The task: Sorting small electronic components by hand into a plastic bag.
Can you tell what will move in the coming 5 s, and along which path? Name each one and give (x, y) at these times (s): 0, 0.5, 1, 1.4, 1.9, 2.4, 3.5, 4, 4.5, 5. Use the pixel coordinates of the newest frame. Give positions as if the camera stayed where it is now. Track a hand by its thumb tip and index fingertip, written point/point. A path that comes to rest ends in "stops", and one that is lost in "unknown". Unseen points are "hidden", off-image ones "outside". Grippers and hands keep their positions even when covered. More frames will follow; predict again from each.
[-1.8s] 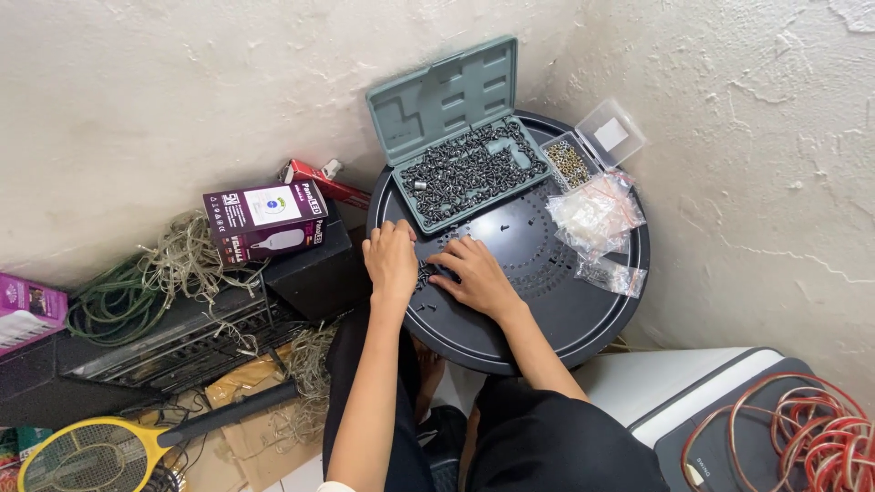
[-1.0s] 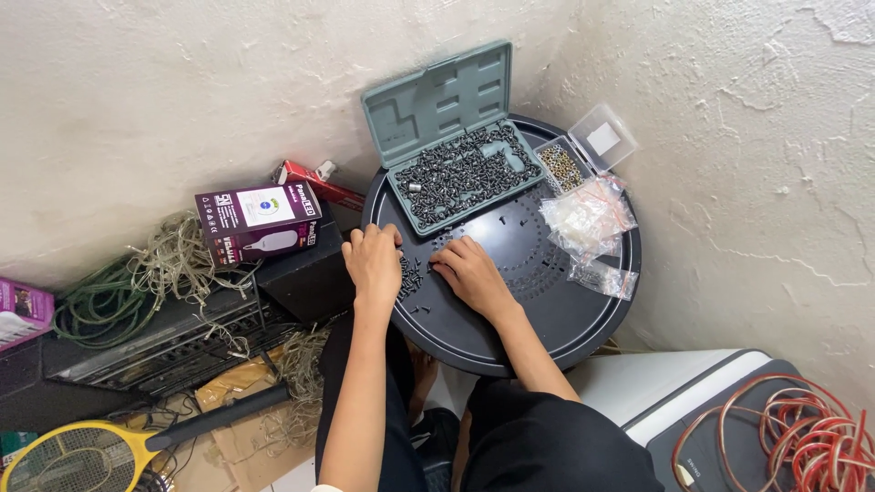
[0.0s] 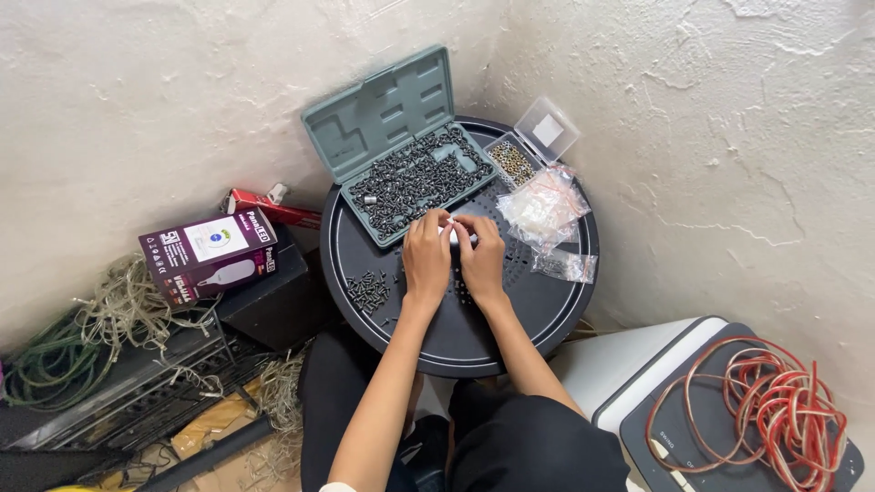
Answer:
bunch of small black screws: (451, 221) (478, 225) (481, 226) (483, 222) (475, 224) (476, 223) (474, 222) (472, 231) stops
left hand: (451, 229)/(448, 222) (472, 240)/(474, 224) (478, 235)/(474, 218) (479, 228)/(479, 224) (475, 234)/(471, 222) (475, 233)/(470, 228) (471, 230)/(467, 227) (457, 248)/(458, 236) (382, 272)/(383, 259) (377, 268)/(384, 261)
right hand: (457, 222)/(455, 218) (496, 215)/(497, 210) (489, 222)/(489, 217) (489, 222)/(489, 216) (480, 223)/(480, 218) (482, 226)/(481, 221) (481, 228)/(478, 221) (471, 229)/(472, 218) (413, 271)/(408, 262) (419, 262)/(409, 256)

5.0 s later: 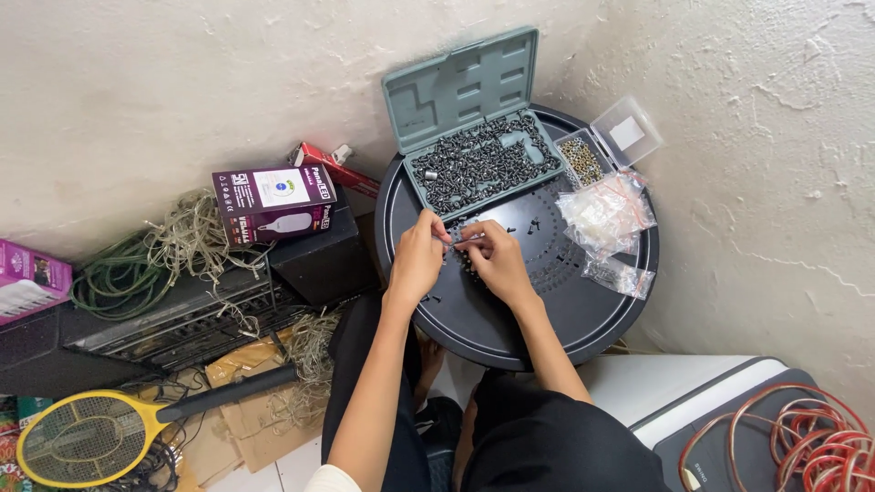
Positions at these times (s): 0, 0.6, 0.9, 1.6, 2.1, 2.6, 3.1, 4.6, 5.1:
left hand: (432, 243)/(440, 237) (433, 246)/(438, 238) (432, 239)/(432, 236) (421, 237)/(424, 232) (451, 227)/(454, 226) (459, 233)/(452, 232) (510, 219)/(509, 219) (530, 225)/(525, 219) (499, 209)/(502, 208)
right hand: (472, 245)/(464, 238) (470, 244)/(473, 240) (471, 243)/(475, 239) (453, 257)/(454, 241) (451, 268)/(449, 257) (462, 242)/(464, 242) (516, 213)/(516, 209) (563, 208)/(564, 207) (506, 221)/(507, 219)

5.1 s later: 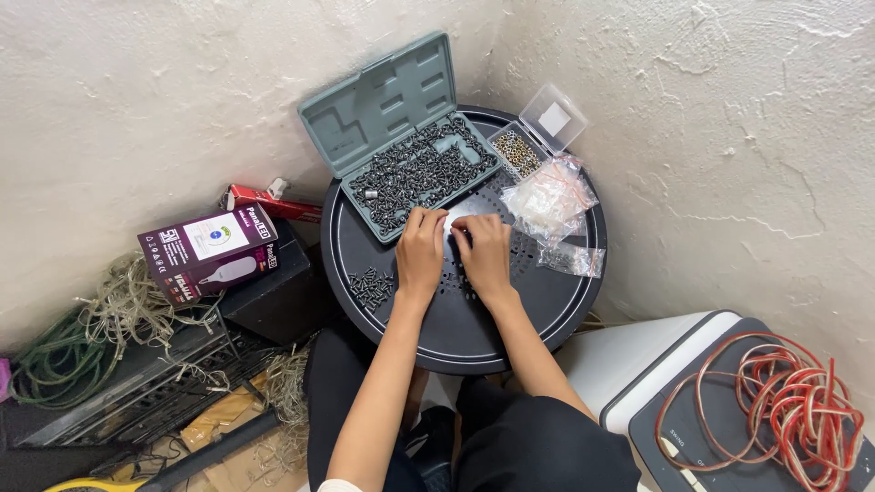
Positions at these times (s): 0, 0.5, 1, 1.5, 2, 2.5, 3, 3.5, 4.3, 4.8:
bunch of small black screws: (470, 230) (457, 233) (452, 235) (456, 237) (461, 236) (455, 239) (457, 235) (468, 230) (474, 228) (477, 228)
left hand: (443, 219)/(445, 218) (436, 230)/(438, 230) (457, 252)/(445, 230) (458, 250)/(450, 238) (458, 246)/(457, 239) (458, 247)/(448, 235) (454, 239)/(452, 234) (453, 237)/(451, 232) (455, 237)/(454, 232) (467, 233)/(463, 231)
right hand: (453, 229)/(453, 228) (453, 229)/(455, 225) (465, 232)/(448, 221) (463, 231)/(456, 229) (473, 238)/(462, 230) (464, 239)/(461, 234) (463, 237)/(459, 233) (465, 234)/(464, 224) (519, 226)/(509, 222) (512, 227)/(505, 225)

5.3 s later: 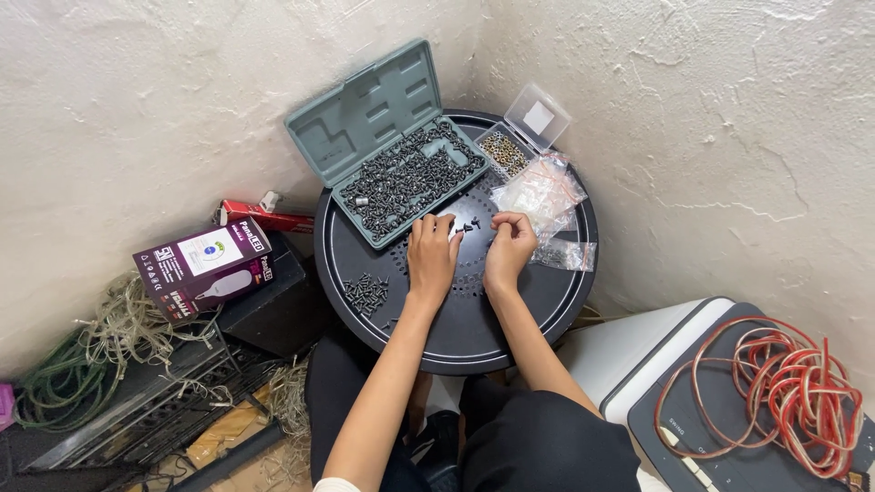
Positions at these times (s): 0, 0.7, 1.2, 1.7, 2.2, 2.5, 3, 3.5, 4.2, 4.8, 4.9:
left hand: (460, 235)/(452, 223) (458, 236)/(452, 227) (452, 230)/(451, 225) (454, 234)/(457, 225) (443, 234)/(448, 224) (444, 235)/(445, 224) (451, 235)/(448, 232) (453, 224)/(453, 221) (441, 235)/(455, 218) stops

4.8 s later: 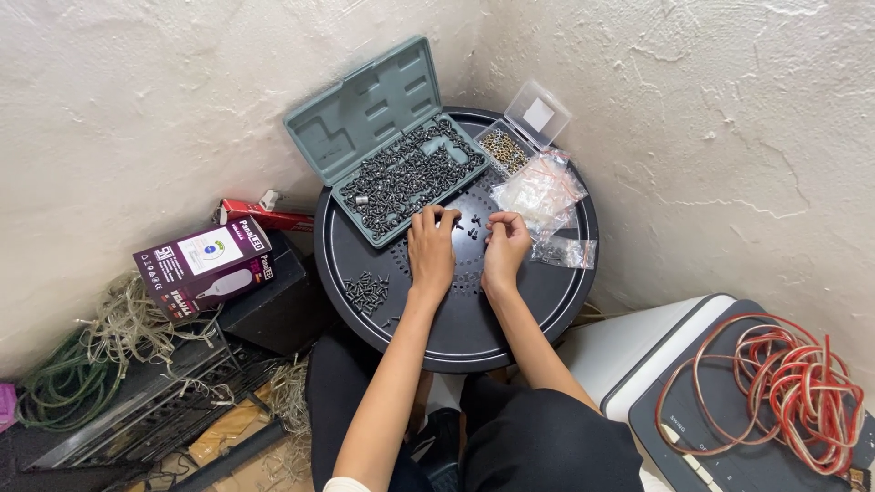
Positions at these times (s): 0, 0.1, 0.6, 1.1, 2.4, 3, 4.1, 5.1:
bunch of small black screws: (469, 227) (469, 227) (469, 227) (469, 227) (469, 227) (469, 227) (445, 236) (457, 234)
left hand: (441, 235)/(456, 220) (441, 235)/(456, 218) (443, 233)/(456, 219) (398, 238)/(400, 229) (416, 252)/(409, 256) (442, 241)/(436, 241) (439, 242)/(436, 233) (366, 269)/(369, 260)
right hand: (494, 225)/(490, 220) (493, 225)/(489, 221) (493, 226)/(488, 220) (472, 231)/(474, 219) (431, 239)/(438, 242) (447, 236)/(449, 237) (456, 235)/(451, 229) (412, 265)/(403, 255)

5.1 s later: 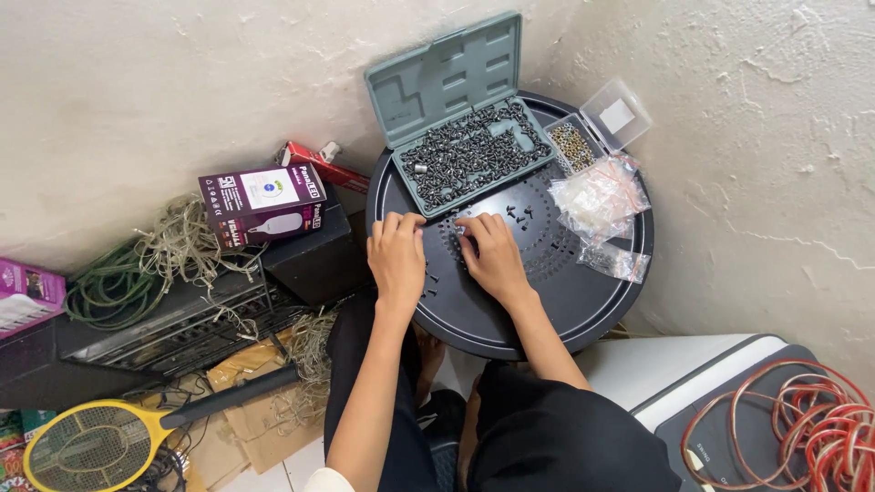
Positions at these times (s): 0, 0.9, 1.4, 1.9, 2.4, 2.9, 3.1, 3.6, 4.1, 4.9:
bunch of small black screws: (517, 217) (517, 217) (517, 217) hidden hidden hidden (532, 212) (557, 215) (538, 208) (506, 213)
left hand: (418, 234)/(423, 225) (417, 254)/(408, 260) (440, 236)/(431, 241) (503, 222)/(504, 215) (496, 232)/(498, 220) (493, 237)/(501, 228) (504, 241)/(506, 230) (543, 204)/(557, 198) (521, 196)/(522, 193) (498, 195)/(507, 195)
right hand: (462, 239)/(456, 227) (437, 259)/(437, 257) (453, 246)/(452, 246) (512, 215)/(510, 211) (509, 225)/(509, 226) (513, 223)/(512, 224) (525, 216)/(537, 200) (551, 222)/(588, 206) (533, 217)/(564, 175) (527, 210)/(536, 177)

